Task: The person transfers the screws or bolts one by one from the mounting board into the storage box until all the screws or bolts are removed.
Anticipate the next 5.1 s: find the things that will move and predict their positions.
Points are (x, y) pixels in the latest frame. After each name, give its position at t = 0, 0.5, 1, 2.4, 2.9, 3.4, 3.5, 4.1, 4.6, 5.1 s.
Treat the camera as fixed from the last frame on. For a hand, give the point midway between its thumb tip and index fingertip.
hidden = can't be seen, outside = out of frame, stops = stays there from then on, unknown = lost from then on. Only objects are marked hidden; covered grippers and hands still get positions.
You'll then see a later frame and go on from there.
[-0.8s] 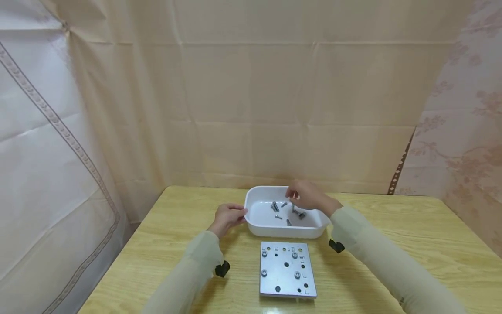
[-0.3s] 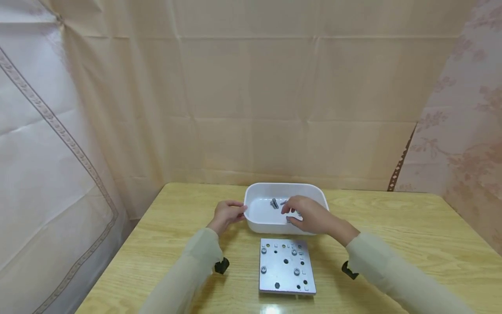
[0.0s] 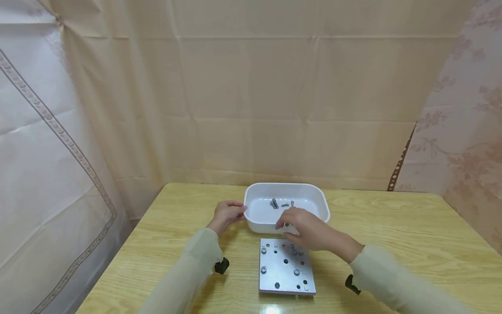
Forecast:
black bolt: (277, 285) (277, 285) (277, 284) (277, 283) (277, 281) (278, 260) (279, 253) (280, 225) (282, 209) (287, 214)
right hand: (280, 233) (275, 266) (275, 286) (276, 285) (277, 279) (278, 259) (278, 252) (279, 222) (282, 207) (286, 203)

